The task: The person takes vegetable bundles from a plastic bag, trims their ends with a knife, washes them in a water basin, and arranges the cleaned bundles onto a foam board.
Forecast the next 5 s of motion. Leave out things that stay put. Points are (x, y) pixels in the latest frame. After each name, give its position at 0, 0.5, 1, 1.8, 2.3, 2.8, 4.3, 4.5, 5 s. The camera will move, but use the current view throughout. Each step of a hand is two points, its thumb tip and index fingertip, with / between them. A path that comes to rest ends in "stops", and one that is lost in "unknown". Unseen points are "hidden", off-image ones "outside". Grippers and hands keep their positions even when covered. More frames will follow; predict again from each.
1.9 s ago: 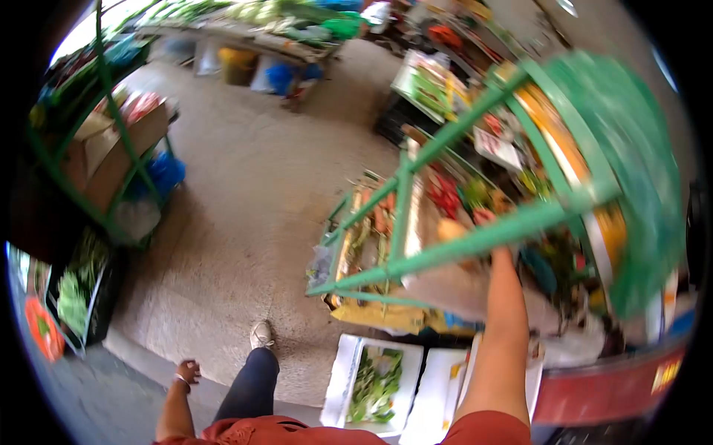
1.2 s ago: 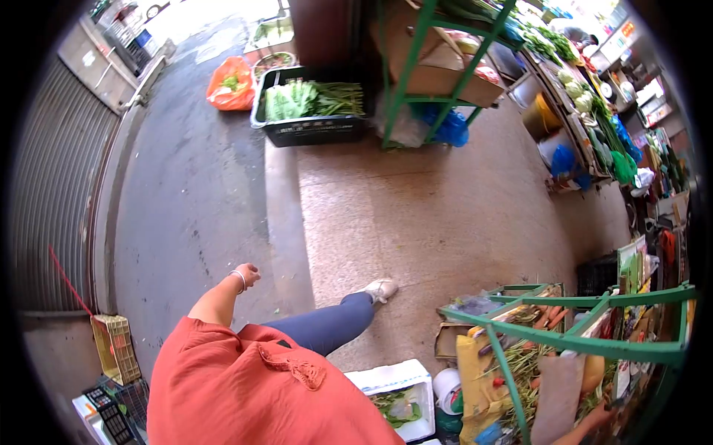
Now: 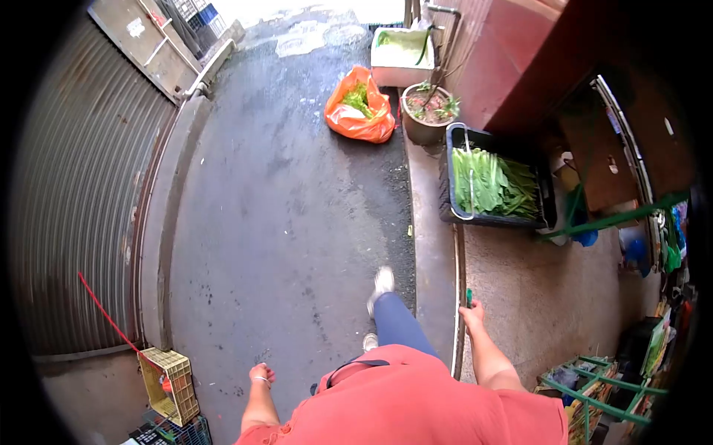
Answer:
small knife with green handle: (469, 297) (377, 167) (364, 120) (350, 107) (355, 118) (355, 78) (369, 58) (370, 52) (364, 57)
bundle of leafy greens with red tie: hidden hidden (353, 84) (358, 101) (357, 83) (359, 64) (355, 29) (352, 33) (352, 36)
left hand: (263, 363)/(264, 363) (245, 241)/(244, 245) (291, 98)/(290, 101) (362, 121)/(371, 112) (344, 95)/(347, 95) (336, 79)/(342, 78) (364, 41)/(367, 51) (362, 46)/(364, 56) (360, 50)/(361, 60)
right hand: (459, 309)/(470, 299) (379, 161)/(383, 162) (367, 114)/(381, 121) (346, 104)/(349, 109) (363, 115)/(364, 119) (361, 75)/(365, 81) (367, 55)/(370, 60) (366, 51)/(369, 55) (363, 59)/(367, 58)

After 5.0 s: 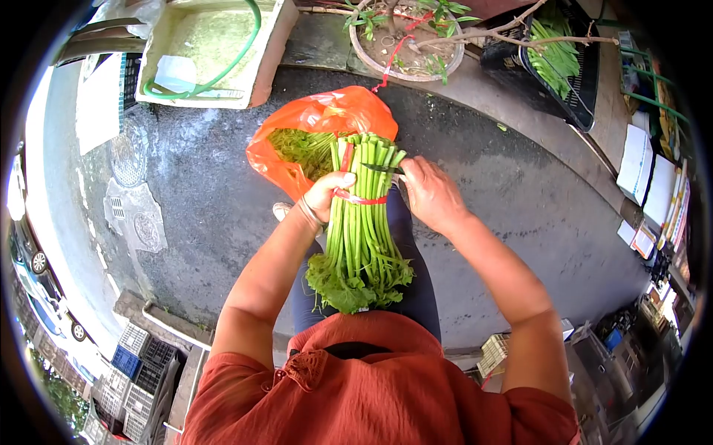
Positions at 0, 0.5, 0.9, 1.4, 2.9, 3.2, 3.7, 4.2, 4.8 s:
small knife with green handle: (392, 170) (460, 183) (441, 183) hidden (422, 168) (408, 164) (385, 159) (267, 85) (185, 49)
bundle of leafy greens with red tie: (360, 222) (393, 229) (404, 209) (428, 198) (367, 164) (354, 160) (253, 214) (99, 218) (152, 68)
left hand: (348, 174)/(373, 171) (386, 213)/(404, 176) (403, 192)/(414, 171) (423, 188)/(430, 169) (400, 188)/(380, 155) (393, 190)/(378, 153) (300, 232)/(307, 188) (165, 236)/(149, 215) (172, 73)/(169, 70)
right hand: (407, 179)/(408, 167) (466, 198)/(468, 195) (454, 191)/(458, 186) (472, 180)/(472, 179) (434, 177)/(438, 172) (442, 178)/(445, 177) (375, 187)/(386, 182) (150, 181)/(141, 190) (180, 57)/(183, 67)

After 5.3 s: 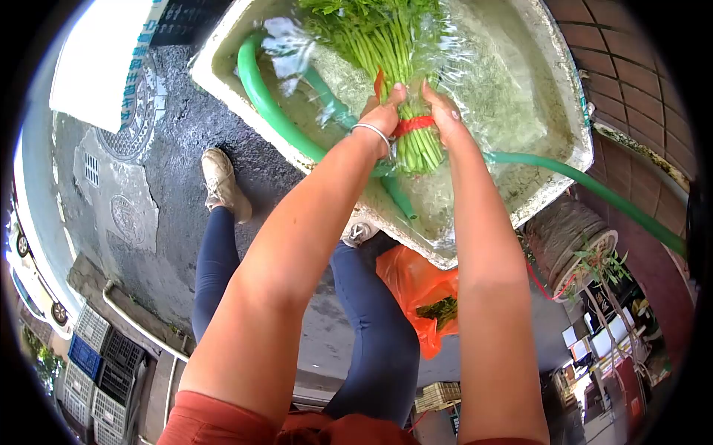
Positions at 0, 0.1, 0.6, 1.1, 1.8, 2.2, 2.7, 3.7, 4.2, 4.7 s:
small knife with green handle: hidden hidden hidden hidden (450, 79) (459, 91) (467, 105) hidden (142, 4) (305, 296)
bundle of leafy greens with red tie: (396, 72) (397, 74) (407, 76) (432, 79) (424, 49) (436, 62) (391, 61) hidden (113, 8) hidden
left hand: (401, 80)/(391, 97) (397, 72)/(394, 94) (399, 77)/(397, 87) (402, 39)/(365, 52) (392, 26)/(414, 66) (466, 78)/(413, 88) (403, 72)/(396, 68) unknown
right hand: (422, 78)/(413, 90) (419, 75)/(417, 87) (428, 77)/(431, 88) (448, 97)/(456, 99) (439, 85)/(444, 100) (468, 117)/(465, 119) (452, 96)/(448, 99) unknown

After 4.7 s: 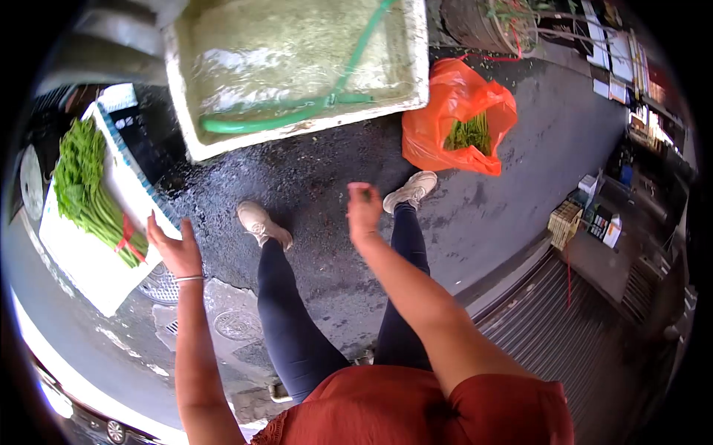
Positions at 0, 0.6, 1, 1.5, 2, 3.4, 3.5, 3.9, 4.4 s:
small knife with green handle: (367, 195) (453, 133) (482, 114) (464, 124) (522, 148) (506, 34) (504, 38) (458, 58) (479, 42)
bundle of leafy greens with red tie: hidden (445, 123) (445, 123) (448, 119) (493, 120) (470, 57) (466, 59) (446, 61) (450, 55)
orange plastic bag: (460, 120) (460, 120) (487, 124) (472, 112) stops
left hand: (182, 219)/(150, 211) (462, 139)/(461, 138) (473, 89)/(479, 79) (470, 106)/(441, 93) (519, 134)/(509, 116) (490, 23)/(481, 29) (486, 22)/(473, 29) (466, 21)/(456, 28) (477, 32)/(467, 37)
right hand: (352, 186)/(353, 188) (493, 124)/(491, 119) (478, 110)/(475, 107) (468, 111)/(464, 110) (516, 133)/(511, 131) (510, 41)/(511, 41) (504, 42)/(507, 41) (461, 66)/(463, 65) (482, 50)/(487, 50)

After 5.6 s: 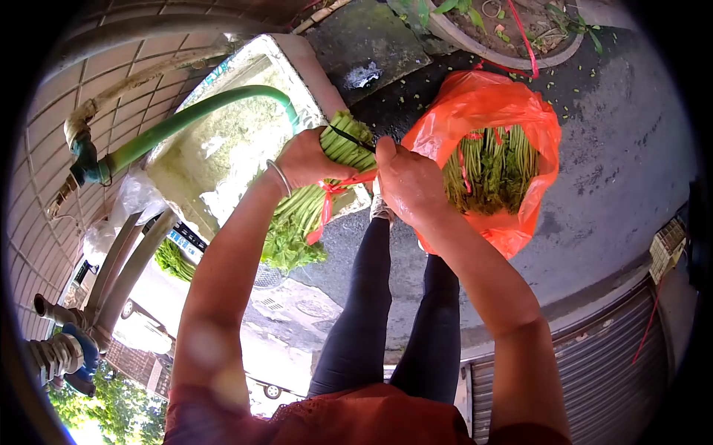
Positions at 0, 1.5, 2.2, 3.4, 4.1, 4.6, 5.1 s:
small knife with green handle: (361, 144) (388, 167) (392, 170) (405, 215) (392, 210) (364, 250) (256, 182)
bundle of leafy greens with red tie: (315, 191) (332, 183) (334, 200) (262, 215) (233, 171) (239, 184) (246, 185)
left hand: (350, 175)/(341, 149) (354, 177)/(343, 141) (353, 210)/(356, 175) (289, 210)/(297, 187) (270, 200)/(270, 179) (261, 218)/(249, 210) (247, 199)/(255, 194)
right hand: (388, 167)/(389, 156) (398, 164)/(392, 187) (376, 178)/(373, 158) (413, 203)/(410, 219) (393, 192)/(391, 212) (348, 244)/(349, 243) (248, 200)/(260, 170)

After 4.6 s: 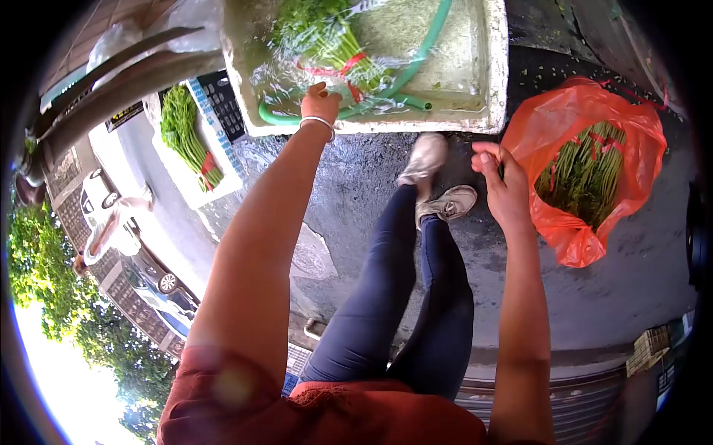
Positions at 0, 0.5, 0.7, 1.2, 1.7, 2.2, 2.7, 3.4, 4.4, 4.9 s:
small knife with green handle: (499, 169) (363, 46) (345, 41) (349, 45) (317, 21) hidden hidden hidden hidden hidden
bundle of leafy greens with red tie: (332, 47) (343, 50) (335, 55) (310, 56) (309, 56) (324, 44) (270, 49) (146, 186) (168, 163) (179, 148)
left hand: (337, 97)/(322, 85) (328, 70)/(337, 73) (317, 63)/(333, 71) (304, 54)/(307, 56) (302, 55)/(300, 52) (322, 63)/(317, 69) (256, 50)/(279, 57) (162, 230)/(160, 199) (174, 170)/(175, 162) (189, 181)/(175, 186)
right hand: (485, 151)/(478, 153) (340, 61)/(372, 40) (321, 61)/(353, 38) (316, 45)/(344, 34) (308, 29)/(321, 16) (319, 65)/(352, 75) (262, 40)/(277, 51) (157, 218)/(165, 201) (181, 165)/(187, 150) (212, 167)/(224, 158)

